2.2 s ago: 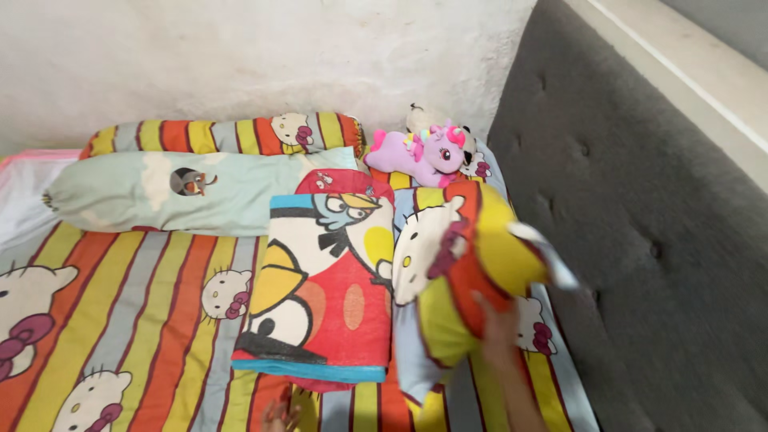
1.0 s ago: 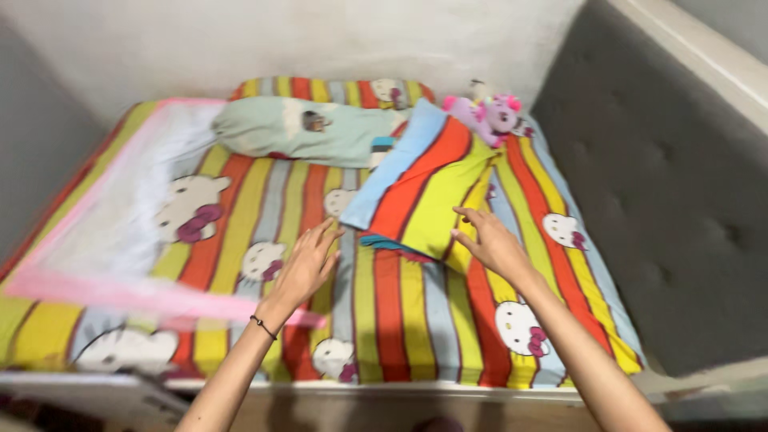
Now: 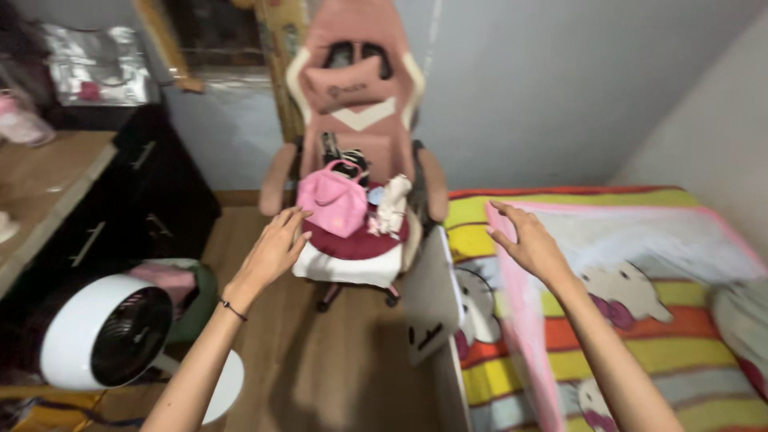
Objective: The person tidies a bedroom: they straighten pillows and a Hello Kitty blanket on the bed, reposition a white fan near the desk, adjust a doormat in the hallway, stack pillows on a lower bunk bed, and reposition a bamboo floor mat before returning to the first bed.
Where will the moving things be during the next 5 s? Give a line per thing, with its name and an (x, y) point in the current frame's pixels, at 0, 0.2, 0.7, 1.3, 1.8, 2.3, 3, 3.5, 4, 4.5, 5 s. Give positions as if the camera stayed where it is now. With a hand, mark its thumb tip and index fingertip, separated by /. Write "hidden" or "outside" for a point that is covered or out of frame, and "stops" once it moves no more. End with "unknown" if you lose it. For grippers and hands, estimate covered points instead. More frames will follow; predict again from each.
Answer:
pink gaming chair: (354, 150) (354, 150) (354, 150) (368, 144) (365, 160) (362, 178) (363, 213) (355, 234) (357, 221) stops
white pedestal fan: (110, 332) (110, 332) (110, 332) (110, 332) (110, 332) (110, 332) (110, 332) (110, 332) (110, 332) (110, 332) (119, 357)
left hand: (310, 235)/(311, 211) (274, 224)/(271, 203) (276, 190)/(267, 176) (295, 209)/(270, 185) (288, 221)/(265, 197) (282, 247)/(254, 223) (281, 309)/(245, 285) (292, 373)/(253, 353) (254, 413)/(228, 379) outside outside
right hand: (489, 232)/(495, 201) (443, 211)/(448, 185) (428, 203)/(455, 185) (434, 209)/(458, 201) (434, 220)/(458, 208) (437, 241)/(464, 228) (449, 280)/(480, 260) (454, 348)/(478, 316) (390, 391)/(389, 349) (252, 413)/(241, 371) (89, 356)/(73, 337)

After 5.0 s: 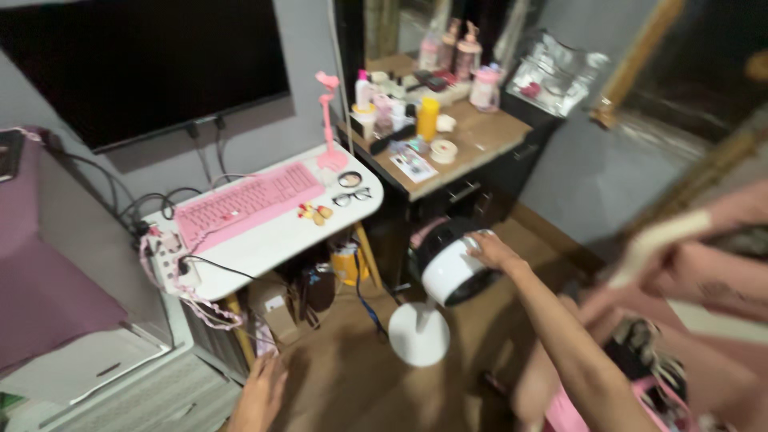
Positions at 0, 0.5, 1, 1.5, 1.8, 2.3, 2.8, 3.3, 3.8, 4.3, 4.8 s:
white pedestal fan: (456, 264) (464, 266) (463, 264) (444, 297) (404, 320) (325, 350) (303, 373) outside outside hidden hidden
left hand: (285, 374)/(283, 353) (253, 413)/(249, 389) (272, 404)/(270, 382) (363, 341)/(363, 321) (368, 329)/(356, 298) (311, 357)/(278, 332) (269, 406)/(244, 385) outside outside outside outside
right hand: (463, 252)/(461, 233) (465, 240)/(468, 229) (457, 234)/(460, 223) (424, 274)/(433, 262) (377, 297)/(391, 285) (296, 315)/(314, 307) (277, 323)/(281, 303) outside outside outside outside

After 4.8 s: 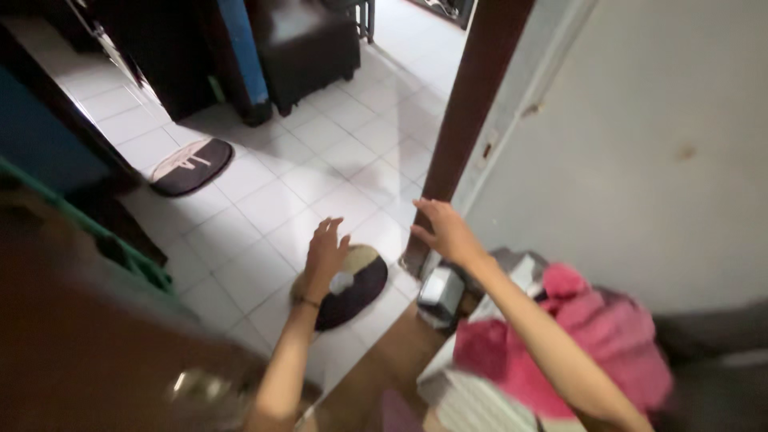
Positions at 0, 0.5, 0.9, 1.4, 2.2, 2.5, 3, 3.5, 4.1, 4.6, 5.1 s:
brown and beige oval doormat: (192, 168) (192, 168) (192, 168) (192, 168) (192, 168) (192, 168) (192, 168) (191, 163) (176, 152) (194, 165) (194, 165)
left hand: (348, 236)/(341, 218) (296, 175)/(289, 165) (274, 138)/(269, 129) (205, 109)/(196, 102) (129, 174)/(111, 169) (157, 206)/(140, 203) (201, 231)/(185, 224) (194, 239)/(179, 235) (185, 230)/(169, 224) (184, 230)/(169, 227) (197, 243)/(183, 243)
right hand: (413, 228)/(417, 200) (382, 158)/(383, 141) (341, 114)/(341, 99) (262, 70)/(255, 57) (151, 106)/(134, 95) (167, 155)/(152, 145) (200, 197)/(187, 189) (185, 170)/(182, 167) (171, 140)/(171, 143) (210, 130)/(211, 135) (185, 190)/(182, 192)

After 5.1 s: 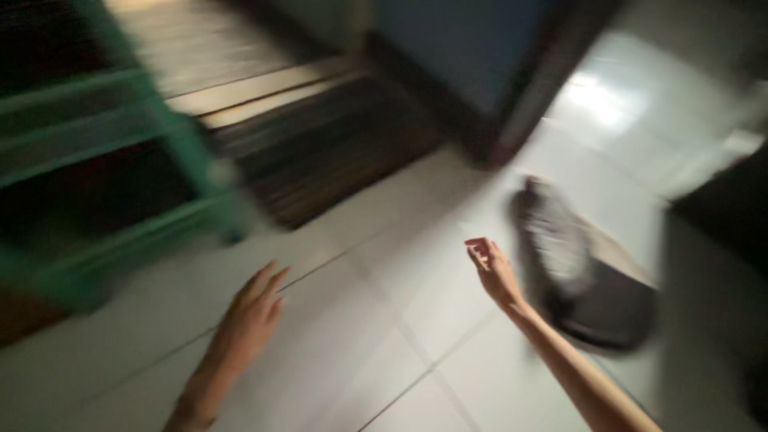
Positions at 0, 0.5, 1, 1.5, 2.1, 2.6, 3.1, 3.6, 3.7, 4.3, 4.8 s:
left hand: (282, 302)/(285, 269) outside outside outside outside outside outside outside outside outside outside
right hand: (471, 250)/(470, 245) (245, 314)/(239, 308) (189, 380)/(189, 376) (161, 396)/(160, 391) (179, 370)/(174, 358) outside outside outside outside outside outside

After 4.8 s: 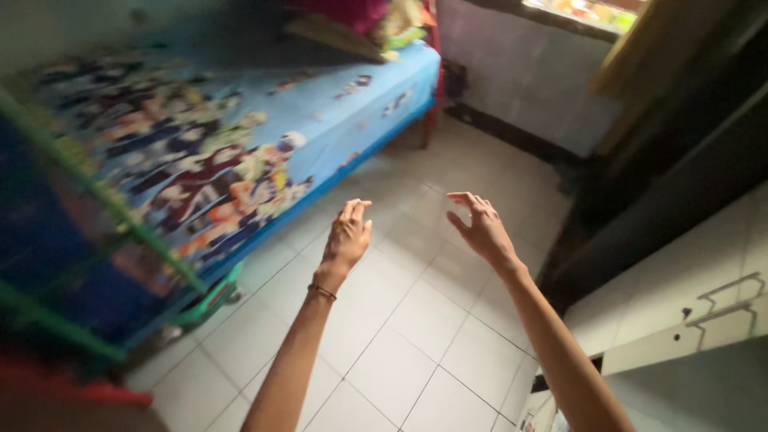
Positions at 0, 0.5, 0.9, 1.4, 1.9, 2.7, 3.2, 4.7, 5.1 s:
dark batik-covered bundle: (454, 82) (454, 82) (454, 82) (454, 82) (454, 82) (454, 82) (418, 107) (527, 167) (523, 144)
left hand: (371, 221)/(369, 202) (411, 127)/(413, 109) (412, 93)/(415, 82) (440, 63)/(443, 54) (441, 58)/(444, 52) (414, 82)/(408, 82) (374, 110)/(374, 122) (482, 166)/(482, 177) (479, 155)/(475, 160)
right hand: (448, 214)/(453, 198) (484, 125)/(488, 104) (481, 90)/(487, 76) (489, 61)/(494, 52) (475, 56)/(479, 50) (460, 93)/(467, 87) (453, 105)/(447, 118) (569, 171)/(570, 185) (542, 158)/(559, 154)

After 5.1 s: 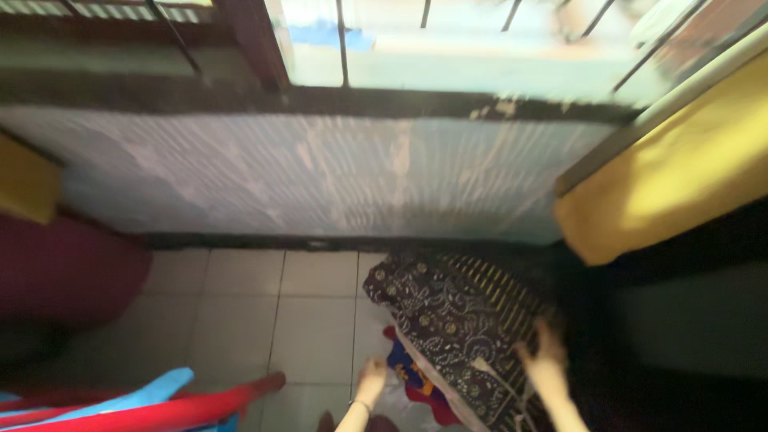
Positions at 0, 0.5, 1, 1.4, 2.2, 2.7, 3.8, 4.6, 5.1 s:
dark batik-covered bundle: (468, 336) (420, 389) stops
left hand: (384, 353)/(380, 354) (336, 325)/(331, 299) (97, 366)/(49, 328) outside unknown
right hand: (516, 343)/(539, 314) (415, 328)/(424, 282) (216, 304)/(188, 218) outside outside unknown

